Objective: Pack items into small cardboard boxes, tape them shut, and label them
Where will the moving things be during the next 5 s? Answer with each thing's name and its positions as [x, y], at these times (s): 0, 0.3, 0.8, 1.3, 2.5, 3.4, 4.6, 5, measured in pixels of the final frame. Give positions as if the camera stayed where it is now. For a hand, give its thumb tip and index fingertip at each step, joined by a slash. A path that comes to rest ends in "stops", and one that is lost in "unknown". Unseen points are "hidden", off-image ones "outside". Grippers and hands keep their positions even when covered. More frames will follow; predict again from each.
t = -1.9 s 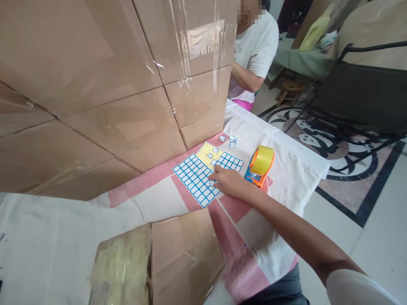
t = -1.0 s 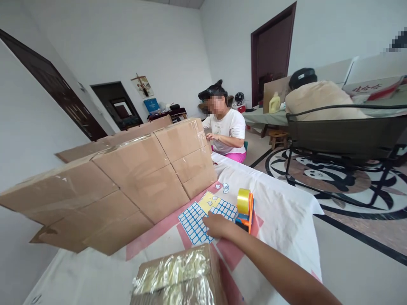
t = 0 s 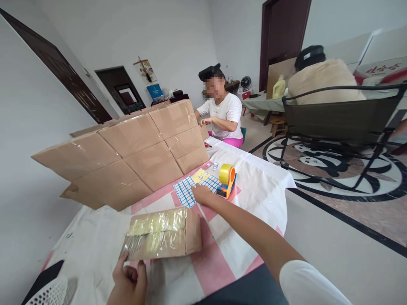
small taped cardboard box: [162, 234] [160, 243] [159, 243] [160, 239] [162, 231] [169, 230] stops
sheet of blue-bordered labels: [185, 191] [185, 191] [185, 191] [185, 187] hidden [197, 191] [194, 166] [191, 187]
small blue-bordered label sticker: hidden hidden hidden hidden hidden hidden [163, 197] [155, 209]
left hand: [141, 261]/[122, 254] [140, 270]/[118, 265] [142, 271]/[118, 267] [145, 268]/[120, 264] [146, 257]/[125, 252] [190, 207]/[188, 191] [161, 197]/[168, 204] [152, 210]/[154, 201]
right hand: [192, 196]/[193, 191] [192, 205]/[197, 191] [194, 197]/[197, 190] [188, 193]/[198, 181] unknown

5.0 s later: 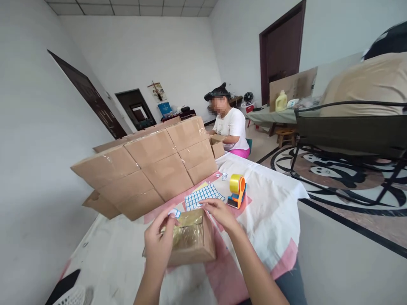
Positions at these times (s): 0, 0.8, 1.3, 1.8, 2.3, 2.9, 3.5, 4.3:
small taped cardboard box: [188, 237] [188, 237] [188, 237] [188, 237] [188, 237] [188, 237] [188, 237] [179, 235]
small blue-bordered label sticker: [175, 213] [183, 220] [190, 221] [208, 207] [230, 194] [224, 196] [220, 223] [210, 234]
left hand: [173, 214]/[173, 206] [178, 220]/[173, 213] [186, 226]/[190, 225] [189, 192]/[191, 196] [205, 189]/[202, 186] [203, 198]/[202, 202] [158, 209]/[161, 208] [157, 221]/[160, 223]
right hand: [202, 204]/[198, 205] [187, 219]/[189, 226] [190, 226]/[190, 230] [211, 208]/[213, 213] [230, 195]/[232, 200] [226, 195]/[227, 200] [222, 219]/[225, 227] [210, 228]/[218, 248]

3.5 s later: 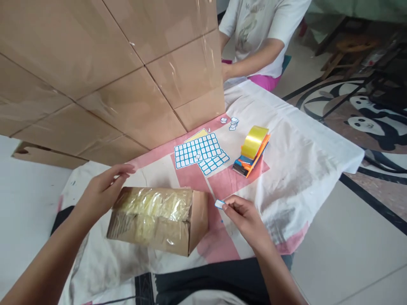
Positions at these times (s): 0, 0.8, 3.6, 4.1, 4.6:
small taped cardboard box: [158, 219] [158, 220] [303, 81] [252, 82] [215, 70]
small blue-bordered label sticker: [219, 204] [203, 215] hidden hidden hidden
left hand: [127, 174]/[134, 170] [131, 185]/[139, 184] [275, 62]/[262, 44] [218, 130]/[224, 122] [42, 185]/[46, 183]
right hand: [224, 202]/[226, 210] [205, 212]/[212, 233] [297, 128]/[299, 117] [269, 94]/[276, 87] [105, 155]/[112, 159]

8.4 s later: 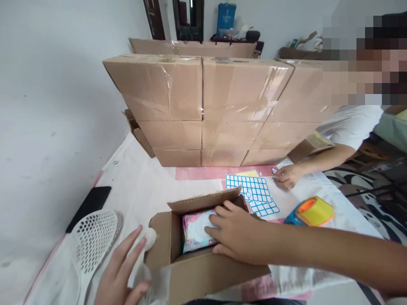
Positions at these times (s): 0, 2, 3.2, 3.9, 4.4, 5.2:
small cardboard box with flaps: [207, 246] hidden [218, 239] stops
orange and blue tape dispenser with yellow tape: [310, 213] [313, 270] [354, 304] outside outside outside
right hand: [211, 248]/[210, 231] [335, 261]/[294, 232] [389, 300]/[333, 269] outside/[356, 296] outside/[358, 297] outside/[349, 296]

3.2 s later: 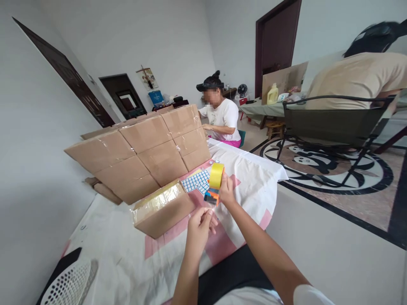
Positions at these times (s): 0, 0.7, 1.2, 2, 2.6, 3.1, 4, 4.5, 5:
orange and blue tape dispenser with yellow tape: [215, 184] [218, 184] [217, 193] [217, 198] [218, 200] [219, 200] [220, 203] [227, 192] [224, 181]
strip of clear tape: [212, 208] [211, 211] [212, 220] [212, 222] [212, 223] [213, 222] [214, 223] [205, 220] [183, 220]
left hand: [212, 207]/[215, 215] [213, 214]/[211, 231] [212, 217]/[211, 231] [215, 222]/[212, 234] [211, 221]/[213, 233] [211, 220]/[214, 233] [211, 219]/[214, 233] [200, 217]/[202, 226] [180, 218]/[175, 209]
right hand: [223, 173]/[216, 180] [228, 174]/[223, 183] [230, 176]/[219, 181] [229, 180]/[218, 184] [228, 181]/[219, 186] [229, 182]/[220, 188] [232, 184]/[220, 190] [234, 177]/[227, 181] [224, 174]/[231, 168]

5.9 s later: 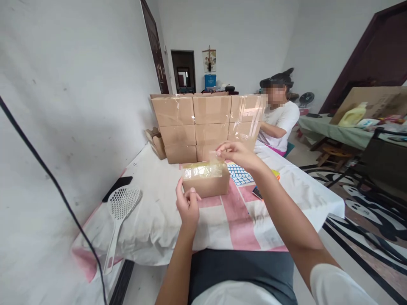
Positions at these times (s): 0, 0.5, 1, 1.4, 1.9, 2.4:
sheet of blue-bordered labels: [238, 172] [238, 172] [238, 172] [231, 170] [230, 167] [237, 170]
strip of clear tape: [213, 159] [206, 167] hidden hidden hidden hidden
left hand: [191, 187]/[181, 176] [207, 186]/[202, 175] [204, 187]/[199, 177] [204, 187]/[199, 176] [205, 187]/[199, 176] [202, 187]/[195, 176]
right hand: [215, 153]/[216, 157] [220, 147]/[222, 144] [233, 169]/[233, 165] [229, 175]/[229, 171] [231, 168]/[233, 167] [233, 177]/[228, 177]

